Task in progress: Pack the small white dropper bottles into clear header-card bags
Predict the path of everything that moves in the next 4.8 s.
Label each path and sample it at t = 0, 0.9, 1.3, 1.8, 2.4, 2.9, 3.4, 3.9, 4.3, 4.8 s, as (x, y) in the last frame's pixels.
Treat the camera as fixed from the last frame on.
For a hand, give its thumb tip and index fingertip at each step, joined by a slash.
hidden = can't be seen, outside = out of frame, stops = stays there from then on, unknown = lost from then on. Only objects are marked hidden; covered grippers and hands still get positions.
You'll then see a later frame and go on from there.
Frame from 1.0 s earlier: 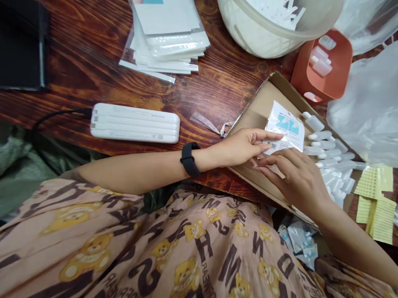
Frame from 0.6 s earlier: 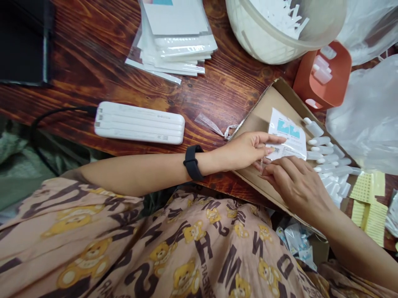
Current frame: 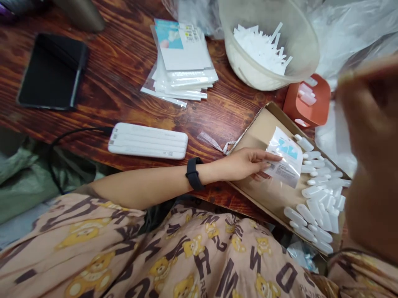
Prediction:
clear header-card bag with bottles: (285, 157) (288, 158) (288, 184) (286, 189) (285, 185) (284, 182) stops
left hand: (268, 166)/(283, 159) (272, 165)/(284, 157) (278, 187)/(286, 179) (276, 198)/(286, 189) (273, 197)/(285, 188) (275, 207)/(291, 193) (277, 207)/(290, 192) (273, 206)/(286, 189) (277, 205)/(281, 180) (275, 192)/(281, 182)

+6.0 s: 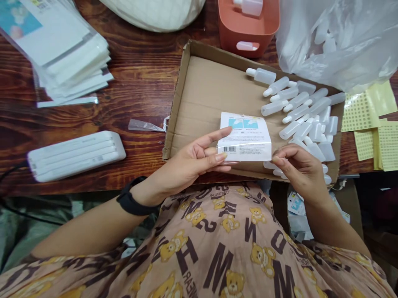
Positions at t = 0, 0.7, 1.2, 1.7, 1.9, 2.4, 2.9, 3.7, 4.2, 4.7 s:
clear header-card bag with bottles: (245, 138) (253, 189) (252, 175) (259, 178) (261, 175) (268, 173) (258, 177) (268, 171) (261, 192) (245, 195)
left hand: (231, 156)/(232, 130) (261, 190)/(271, 186) (274, 159)/(278, 141) (281, 152)/(293, 155) (288, 142)/(276, 148) (279, 172)/(297, 162) (288, 159)/(293, 156) (279, 176)/(282, 158) (254, 199)/(258, 194) (262, 188)/(253, 204)
right hand: (273, 161)/(275, 162) (311, 184)/(297, 189) (284, 174)/(282, 174) (283, 180)/(282, 185) (284, 179)/(283, 183) (292, 179)/(290, 185) (283, 186)/(281, 190) (289, 179)/(287, 184) unknown

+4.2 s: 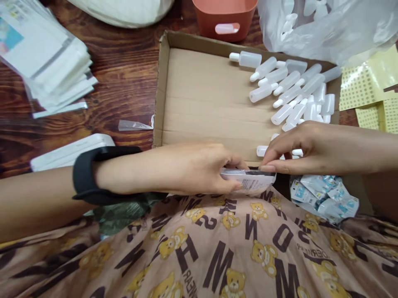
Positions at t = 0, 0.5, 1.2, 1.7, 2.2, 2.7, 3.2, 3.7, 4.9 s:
clear header-card bag with bottles: (249, 180) (231, 183) (229, 182) (230, 182) (229, 168) (253, 94) (245, 89) (243, 94) (347, 204)
left hand: (241, 186)/(247, 182) (247, 175)/(240, 191) (245, 177)/(246, 196) (242, 176)/(251, 188) (242, 124)/(250, 138) (272, 145)/(271, 134) (259, 109)/(251, 81) (261, 127)/(253, 98) (244, 146)/(243, 142)

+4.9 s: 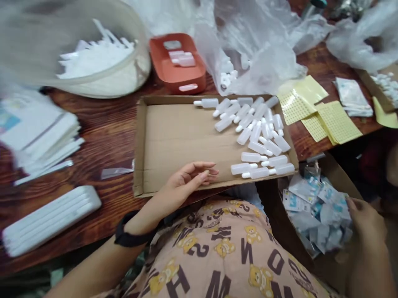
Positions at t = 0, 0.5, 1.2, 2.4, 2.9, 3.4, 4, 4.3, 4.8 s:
clear bag with blue-and-white header card: (28, 120) (28, 120) (28, 120) (28, 120) (28, 120) (23, 121) (96, 121) (138, 113) (174, 125)
small white dropper bottle: (207, 103) (207, 103) (162, 134) (171, 142) (194, 155) (200, 162) (191, 152) (203, 153) (200, 152)
small white dropper bottle: (185, 62) (185, 62) (185, 62) (188, 124) (212, 135) (214, 144) (210, 138) (224, 139) (218, 139)
white adhesive backing strip: hidden hidden hidden hidden hidden hidden (144, 176) (180, 154) (214, 156)
left hand: (212, 171)/(215, 166) (197, 157)/(204, 155) (154, 119)/(154, 118) (152, 122)/(151, 109) outside outside (19, 136)/(28, 136) (116, 128)/(114, 142) (166, 149)/(172, 147)
right hand: (346, 190)/(351, 197) (239, 132)/(234, 127) (160, 119)/(157, 117) (165, 147)/(144, 122) (186, 154)/(191, 139) (194, 160)/(200, 148) (194, 155)/(202, 142) (206, 158)/(215, 144) (202, 154)/(210, 143)

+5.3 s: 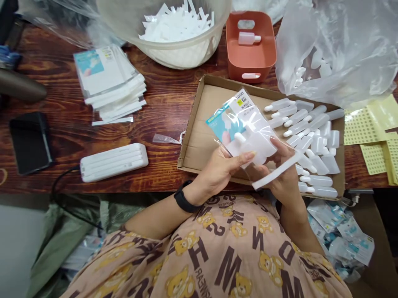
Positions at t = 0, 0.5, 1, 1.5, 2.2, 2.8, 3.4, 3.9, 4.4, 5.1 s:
clear bag with blue-and-white header card: (246, 132) (248, 139) (258, 148) (257, 148) (252, 143) (267, 143) (256, 137) (252, 139) (232, 106) (236, 128)
small white dropper bottle: (248, 147) (247, 145) (246, 147) (241, 144) (243, 138) hidden hidden hidden hidden hidden
small white dropper bottle: (261, 139) (261, 139) (256, 135) (251, 134) (256, 134) hidden hidden hidden hidden hidden
white adhesive backing strip: (278, 171) (290, 168) (296, 190) (291, 188) (286, 187) (272, 185) hidden hidden (233, 201) hidden
left hand: (261, 152)/(253, 134) (259, 141)/(257, 133) (268, 154)/(267, 149) (266, 152)/(266, 144) (244, 134)/(250, 129) (250, 143)/(259, 145) (245, 154)/(249, 134) (250, 149)/(253, 143) (231, 119)/(232, 114) (225, 139)/(232, 125)

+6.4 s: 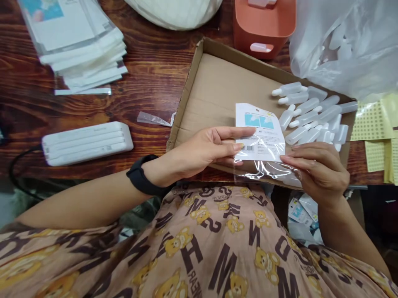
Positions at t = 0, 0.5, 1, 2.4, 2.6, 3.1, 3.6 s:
clear bag with blue-and-white header card: (259, 137) (258, 135) (253, 133) (249, 132) stops
left hand: (246, 149)/(256, 132) (248, 163)/(263, 140) (247, 165)/(263, 143) (249, 168)/(267, 144) (248, 168)/(262, 141) (246, 165)/(267, 146) (249, 169)/(266, 139)
right hand: (289, 161)/(282, 158) (256, 180)/(254, 178) (249, 155)/(251, 161) (246, 156)/(247, 159) (247, 157)/(250, 159) (246, 154)/(249, 157) (246, 153)/(249, 157)

